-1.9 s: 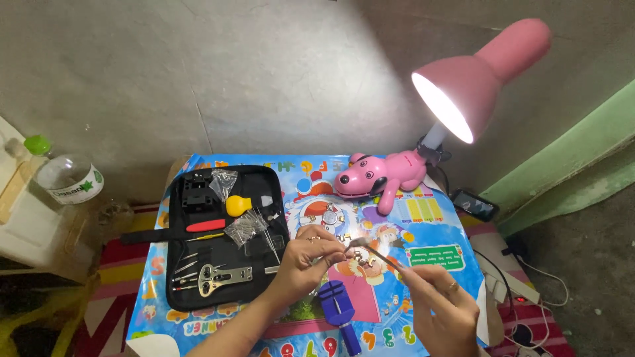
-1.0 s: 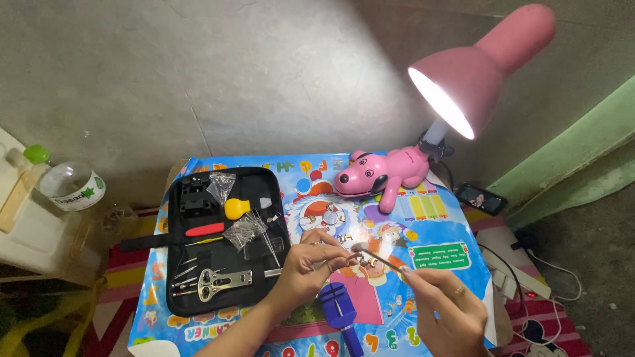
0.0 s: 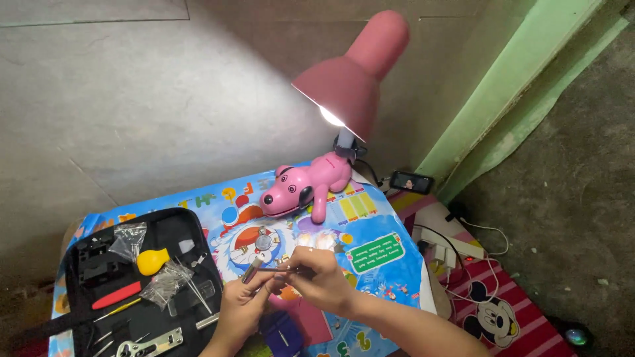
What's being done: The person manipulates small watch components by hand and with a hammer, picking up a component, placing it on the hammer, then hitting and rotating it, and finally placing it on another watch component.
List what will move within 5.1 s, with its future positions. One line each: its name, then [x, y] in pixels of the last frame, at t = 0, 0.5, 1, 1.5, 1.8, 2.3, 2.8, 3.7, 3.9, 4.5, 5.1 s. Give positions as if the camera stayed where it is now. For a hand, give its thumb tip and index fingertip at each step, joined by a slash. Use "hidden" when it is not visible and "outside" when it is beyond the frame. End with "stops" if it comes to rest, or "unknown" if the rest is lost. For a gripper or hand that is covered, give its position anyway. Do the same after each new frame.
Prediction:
small watchmaker's hammer: [276, 271] [275, 265] [277, 264] [281, 259] [284, 256] [286, 253] [290, 248] [289, 248] [288, 248] [287, 250] [285, 254]
small metal watch band link piece: [273, 281] [278, 275] [279, 274] [283, 277] [283, 277] [283, 276] [283, 271] [281, 281] [278, 283] [278, 278] [277, 272]
left hand: [277, 283]/[285, 276] [279, 289]/[284, 273] [277, 290]/[281, 272] [282, 291]/[283, 273] [280, 296]/[286, 271] [279, 294]/[285, 268] [278, 289]/[282, 258] [279, 289]/[274, 289] [278, 289]/[275, 286] [276, 288]/[275, 278] [275, 284]/[275, 278]
right hand: [284, 277]/[284, 274] [284, 274]/[280, 270] [282, 273]/[280, 269] [285, 272]/[281, 268] [286, 269]/[283, 267] [286, 267]/[282, 265] [289, 260]/[286, 260] [289, 260]/[287, 261] [289, 261]/[286, 261] [290, 265]/[287, 264] [289, 267]/[282, 264]

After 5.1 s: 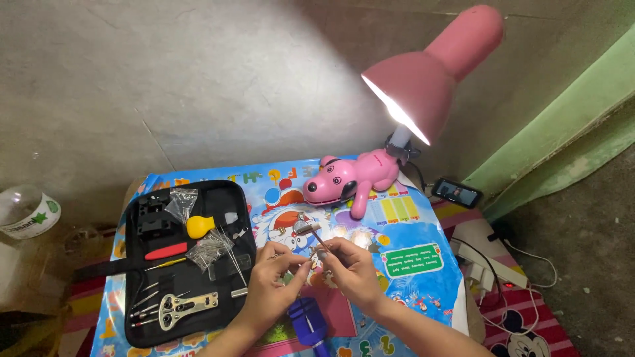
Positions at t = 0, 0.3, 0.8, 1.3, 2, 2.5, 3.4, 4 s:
small watchmaker's hammer: [320, 242] [322, 244] [334, 236] [329, 238] [326, 234] [331, 234] [354, 225] [337, 233]
right hand: [323, 256]/[316, 252] [322, 260]/[317, 256] [326, 254]/[324, 253] [322, 258]/[318, 256] [320, 258]/[318, 254] [320, 253]/[318, 255] [336, 238]/[336, 246] [325, 248]/[327, 249]

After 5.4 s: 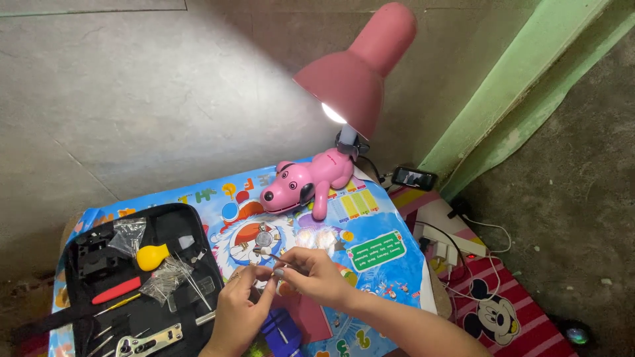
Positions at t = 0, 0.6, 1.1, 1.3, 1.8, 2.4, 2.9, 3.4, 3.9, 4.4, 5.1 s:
small watchmaker's hammer: [279, 260] [276, 262] [279, 260] [280, 258] [287, 243] [288, 247] [303, 274] [295, 281] [299, 279] [309, 281] [300, 303]
small metal watch band link piece: [275, 273] [273, 273] [272, 278] [273, 277] [271, 266] [273, 266] [280, 278] [274, 276] [274, 277] [284, 289] [273, 310]
left hand: [274, 284]/[271, 277] [272, 286]/[269, 275] [270, 291]/[271, 274] [272, 288]/[274, 272] [268, 276]/[271, 268] [269, 275]/[274, 269] [275, 283]/[275, 281] [270, 284]/[271, 279] [269, 283]/[273, 279] [276, 301]/[280, 295] [266, 321]/[270, 310]
right hand: [284, 275]/[276, 271] [280, 277]/[276, 274] [280, 278]/[280, 271] [282, 277]/[281, 270] [290, 259]/[286, 256] [296, 263]/[288, 255] [320, 280]/[315, 270] [313, 282]/[305, 275] [315, 283]/[311, 275] [323, 282]/[320, 273] [314, 300]/[309, 295]

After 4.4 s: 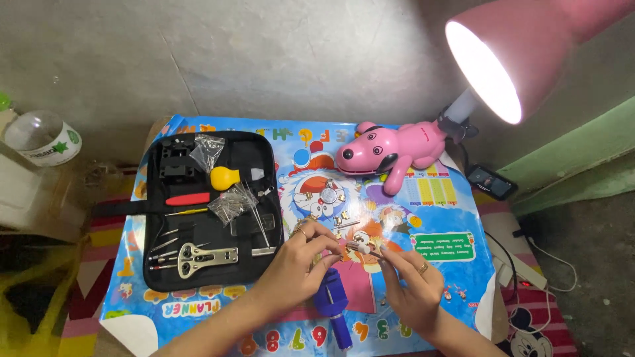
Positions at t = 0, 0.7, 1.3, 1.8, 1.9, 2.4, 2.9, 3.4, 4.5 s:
small watchmaker's hammer: [372, 254] [358, 271] [361, 272] [366, 279] [359, 278] [352, 255] stops
small metal watch band link piece: [342, 252] [326, 267] [328, 268] [330, 269] [328, 268] [334, 226] [327, 223] [323, 225] [323, 226]
left hand: [332, 260]/[337, 256] [316, 275]/[324, 267] [316, 280]/[325, 268] [315, 283]/[327, 269] [314, 284]/[326, 269] [327, 236]/[331, 229] [322, 231]/[322, 227] [322, 233]/[320, 224] [321, 235]/[316, 228]
right hand: [381, 259]/[384, 250] [368, 272]/[367, 266] [373, 273]/[370, 266] [374, 274]/[371, 267] [375, 276]/[371, 270] [366, 262]/[358, 250] [356, 263]/[354, 250] [362, 219]/[361, 215] [357, 230]/[356, 226]

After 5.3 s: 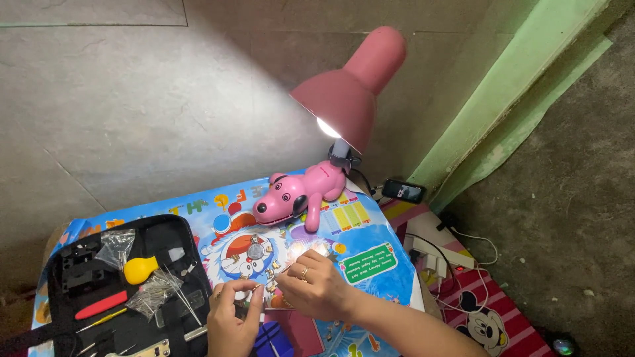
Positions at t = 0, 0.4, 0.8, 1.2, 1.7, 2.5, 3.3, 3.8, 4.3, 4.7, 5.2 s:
right hand: [283, 284]/[279, 281] [281, 285]/[278, 282] [280, 287]/[276, 283] [280, 288]/[276, 283] [279, 288]/[276, 284] [278, 292]/[275, 285] [277, 295]/[274, 287] [274, 298]/[274, 287] [274, 298]/[273, 288] [275, 297]/[273, 287] [290, 267]/[285, 267]

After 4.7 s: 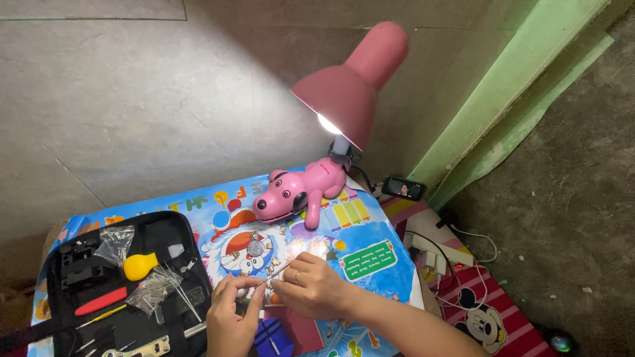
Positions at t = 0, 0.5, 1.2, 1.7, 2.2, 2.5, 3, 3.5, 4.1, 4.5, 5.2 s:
small watchmaker's hammer: [279, 305] [279, 305] [279, 305] [279, 305] [279, 305] [279, 305] [279, 305] [287, 304] [295, 303] [300, 302] [326, 278]
small metal watch band link piece: [266, 283] [266, 280] [265, 283] [245, 280] [266, 284] [267, 283] [278, 288] [281, 289] [279, 294] [278, 289] [283, 301]
left hand: [262, 294]/[257, 287] [263, 291]/[257, 281] [261, 291]/[261, 282] [246, 287]/[241, 283] [264, 290]/[261, 284] [266, 290]/[262, 283] [274, 299]/[276, 286] [277, 303]/[279, 292] [275, 305]/[280, 299] [275, 303]/[280, 294] [282, 312]/[284, 303]
right hand: [274, 295]/[273, 284] [289, 265]/[285, 265] [288, 270]/[283, 268] [286, 285]/[280, 286] [286, 272]/[282, 269] [287, 271]/[281, 266] [294, 282]/[287, 280] [282, 296]/[282, 289] [275, 300]/[276, 293] [328, 307]/[322, 291] [362, 275]/[354, 275]

